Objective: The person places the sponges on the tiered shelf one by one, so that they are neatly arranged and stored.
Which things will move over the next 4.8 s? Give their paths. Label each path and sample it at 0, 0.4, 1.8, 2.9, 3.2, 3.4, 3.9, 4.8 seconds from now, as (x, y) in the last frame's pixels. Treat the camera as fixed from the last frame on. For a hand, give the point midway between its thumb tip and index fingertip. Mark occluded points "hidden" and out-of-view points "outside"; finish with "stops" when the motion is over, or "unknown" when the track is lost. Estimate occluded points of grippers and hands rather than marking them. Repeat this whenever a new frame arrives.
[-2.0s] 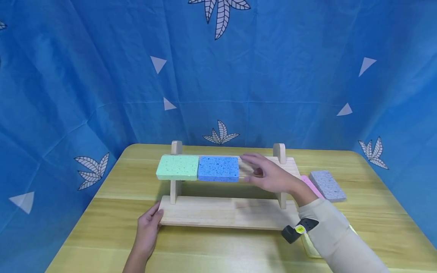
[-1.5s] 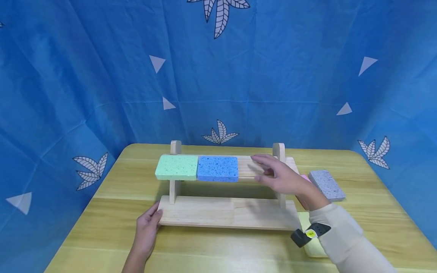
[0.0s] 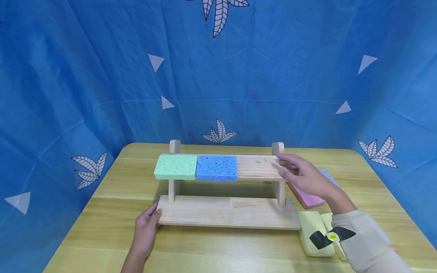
right hand: (278, 162) (285, 162) (311, 169) (331, 178) (332, 182) (332, 184) stops

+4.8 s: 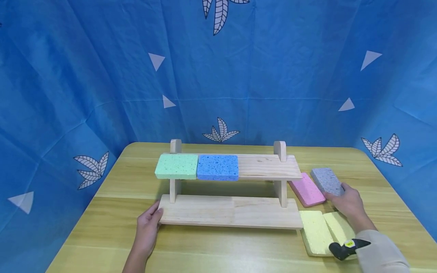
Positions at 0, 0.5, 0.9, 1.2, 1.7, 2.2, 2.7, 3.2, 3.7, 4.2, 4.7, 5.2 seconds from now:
gray speckled sponge: (328, 183) (330, 182) (333, 178) (331, 173) (326, 162) (309, 156) (290, 163) (273, 169) (265, 168) stops
right hand: (335, 186) (338, 187) (340, 182) (338, 175) (334, 166) (320, 161) (301, 167) (285, 170) (276, 168) (272, 166) (272, 167) (290, 170)

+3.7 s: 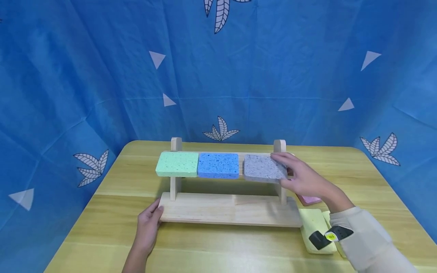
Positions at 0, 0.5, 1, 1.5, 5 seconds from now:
right hand: (276, 166) (272, 164) (272, 166) (290, 169) unknown

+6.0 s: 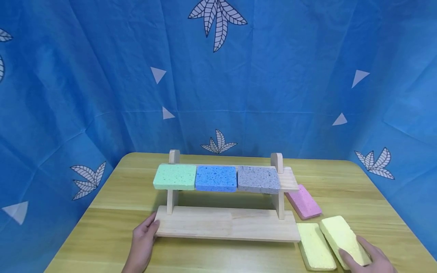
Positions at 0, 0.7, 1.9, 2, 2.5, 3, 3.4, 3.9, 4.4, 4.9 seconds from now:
yellow sponge: (334, 242) (314, 237) (259, 225) (255, 225) (237, 225) (214, 226) (197, 226) (183, 225) (178, 226) (175, 225)

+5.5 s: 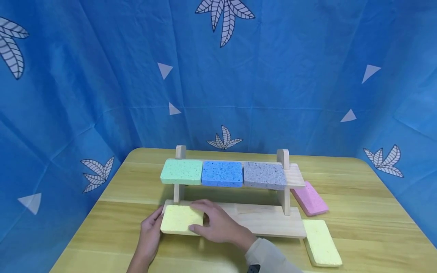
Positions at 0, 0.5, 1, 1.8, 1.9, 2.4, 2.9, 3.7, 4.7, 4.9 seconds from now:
right hand: (191, 214) (201, 213) (217, 213) (246, 217) (250, 218) (279, 220) (313, 225) (323, 246) (331, 249) (333, 244)

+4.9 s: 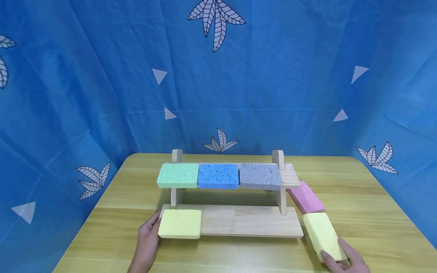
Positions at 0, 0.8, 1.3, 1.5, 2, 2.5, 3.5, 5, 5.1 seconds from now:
yellow sponge: (325, 237) (305, 236) (289, 236) (283, 234) (270, 231) (257, 226) (227, 223) (221, 223) (222, 223)
right hand: (330, 242) (313, 241) (297, 239) (291, 238) (278, 233) (265, 227) (237, 220) (230, 219) (231, 218)

